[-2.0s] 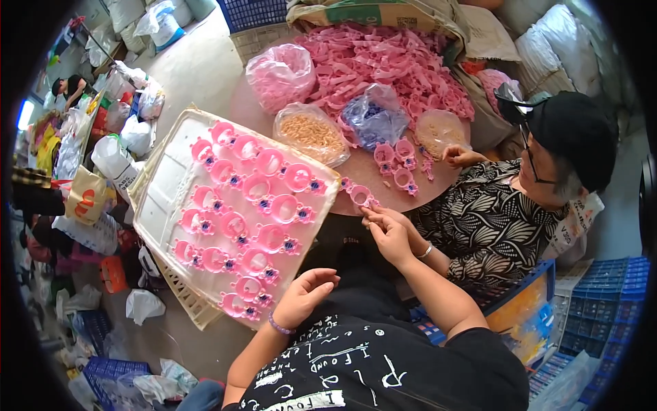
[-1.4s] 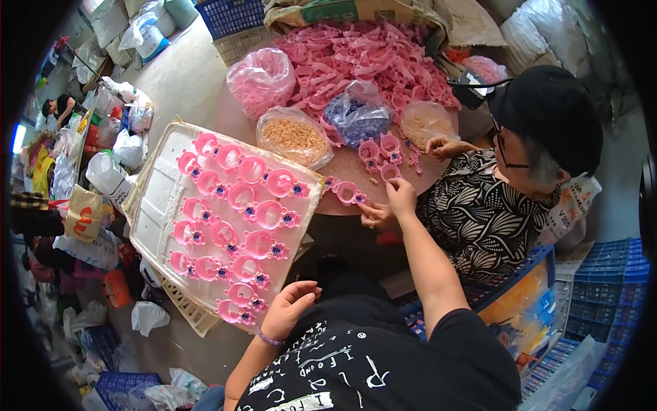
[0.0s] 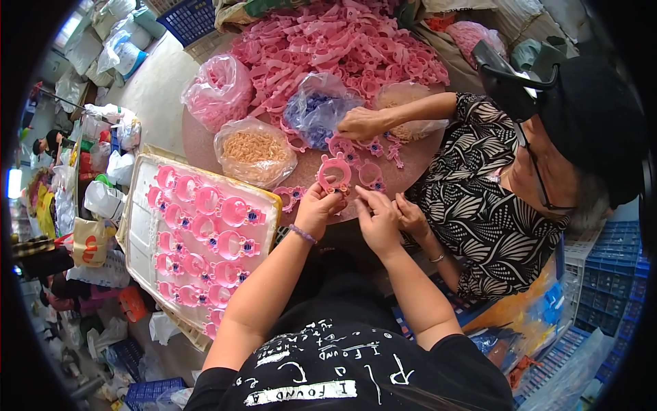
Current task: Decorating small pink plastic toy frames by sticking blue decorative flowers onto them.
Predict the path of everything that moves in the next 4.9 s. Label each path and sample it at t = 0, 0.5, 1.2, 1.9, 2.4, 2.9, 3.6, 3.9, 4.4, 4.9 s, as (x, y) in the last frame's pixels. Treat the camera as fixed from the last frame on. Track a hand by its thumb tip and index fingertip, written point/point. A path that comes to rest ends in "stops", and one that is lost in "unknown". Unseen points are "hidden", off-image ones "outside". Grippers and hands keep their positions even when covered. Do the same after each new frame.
pink plastic toy frame with ears: (334, 174) (333, 177) (331, 179) (333, 181) (335, 182) (340, 181) (345, 186) (344, 190) (331, 195) (320, 221)
left hand: (341, 194)/(338, 177) (336, 198)/(333, 183) (334, 201)/(330, 181) (336, 202)/(333, 183) (338, 202)/(334, 183) (341, 200)/(335, 183) (343, 205)/(341, 188) (342, 208)/(339, 191) (336, 213)/(333, 206) (324, 242)/(319, 221)
right hand: (352, 205)/(357, 192) (350, 202)/(345, 193) (361, 192)/(358, 186) (348, 205)/(349, 200) (349, 204)/(349, 198) (353, 200)/(353, 196) (354, 204)/(354, 199) (349, 205)/(348, 201) (358, 183)/(363, 169) (321, 166)/(320, 160)

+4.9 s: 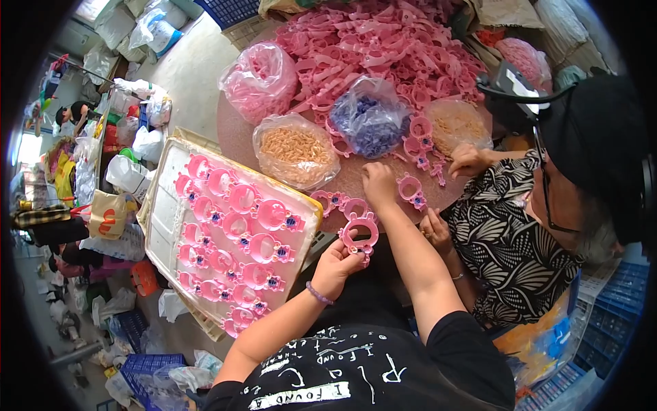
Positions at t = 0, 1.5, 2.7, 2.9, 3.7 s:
pink plastic toy frame with ears: (360, 234) (320, 194) (389, 169) (392, 173) (390, 178)
left hand: (361, 255)/(358, 232) (331, 217)/(323, 196) (392, 189)/(384, 171) (393, 193)/(384, 173) (390, 200)/(384, 179)
right hand: (364, 173)/(363, 167) (437, 120)/(438, 114) (408, 191)/(409, 183) (408, 197)/(407, 188) (408, 200)/(406, 195)

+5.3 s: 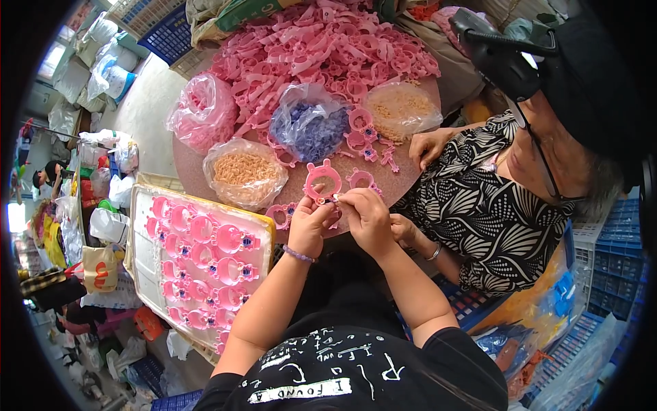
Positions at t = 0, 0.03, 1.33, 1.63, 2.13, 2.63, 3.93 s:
pink plastic toy frame with ears: (322, 183) (322, 183) (328, 186) (327, 184) (330, 183) (331, 182) (309, 226)
left hand: (331, 204)/(324, 186) (331, 204)/(323, 186) (333, 206)/(326, 186) (332, 203)/(327, 186) (333, 203)/(326, 183) (333, 204)/(329, 185) (317, 248)/(313, 229)
right hand: (344, 204)/(344, 198) (345, 203)/(344, 197) (347, 204)/(345, 199) (348, 204)/(343, 199) (348, 204)/(343, 199) (349, 207)/(343, 200) (366, 130)/(365, 125)

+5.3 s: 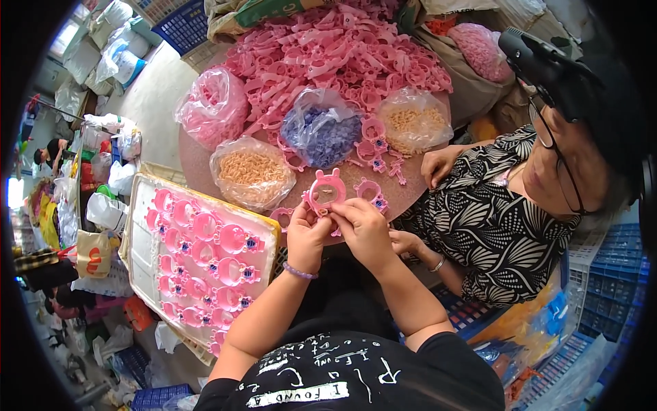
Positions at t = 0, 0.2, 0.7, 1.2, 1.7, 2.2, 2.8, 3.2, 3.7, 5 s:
pink plastic toy frame with ears: (326, 192) (325, 192) (336, 198) (342, 200) (341, 200) (340, 208) (323, 236) (323, 246) (328, 258) (331, 226)
left hand: (328, 214)/(318, 192) (328, 214)/(321, 195) (337, 219)/(333, 199) (338, 222)/(336, 201) (341, 223)/(336, 204) (342, 226)/(338, 210) (330, 247)/(324, 231) (325, 257)/(317, 238) (313, 255)/(308, 230) (337, 249)/(336, 226)
right hand: (339, 214)/(338, 206) (342, 213)/(340, 204) (338, 214)/(348, 187) (342, 220)/(343, 210) (351, 210)/(354, 195) (349, 219)/(348, 204) (340, 184)/(339, 179) (357, 163)/(358, 163) (336, 238)/(327, 226) (347, 227)/(337, 209)

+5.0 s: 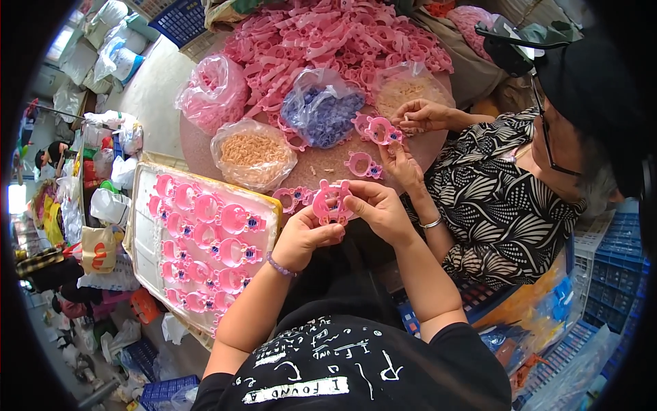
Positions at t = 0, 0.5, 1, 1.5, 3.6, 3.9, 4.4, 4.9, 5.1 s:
pink plastic toy frame with ears: (333, 202) (360, 185) (360, 182) (369, 196) (299, 168) (140, 207) (157, 241) (148, 228) (148, 228)
left hand: (339, 226)/(337, 203) (349, 212)/(355, 198) (352, 210)/(358, 199) (358, 221)/(365, 213) (326, 183)/(327, 177) (177, 208)/(176, 199) (167, 227)/(166, 228) (158, 240)/(158, 244) (135, 246)/(129, 242)
right hand: (348, 202)/(337, 185) (370, 184)/(360, 168) (377, 173)/(359, 161) (376, 182)/(353, 176) (355, 206)/(353, 201) (344, 217)/(342, 212) (342, 236)/(341, 232) (344, 221)/(348, 214) (339, 215)/(346, 198)

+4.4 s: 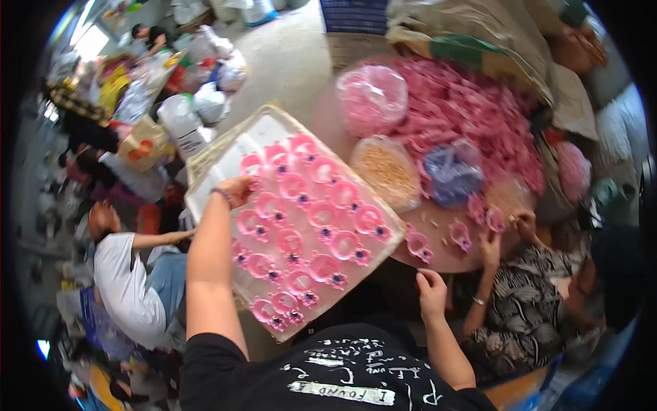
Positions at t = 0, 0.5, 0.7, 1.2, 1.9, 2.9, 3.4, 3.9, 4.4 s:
pink plastic toy frame with ears: (249, 187) (249, 168) stops
pink plastic toy frame with ears: (417, 245) (417, 245) (417, 245) (430, 236) (433, 233) (434, 240) (434, 243) (426, 247) (409, 264)
left hand: (256, 179)/(254, 179) (236, 184)/(229, 187) (220, 176)/(213, 167) (421, 262)/(417, 248) (432, 246)/(432, 240) (435, 257)/(437, 251) (432, 260)/(434, 253) (423, 265)/(425, 255) (411, 283)/(413, 271)
right hand: (418, 275)/(417, 272) (421, 265)/(425, 261) (416, 258)/(427, 248) (425, 257)/(437, 250) (425, 266)/(435, 251) (428, 271)/(439, 254) unknown

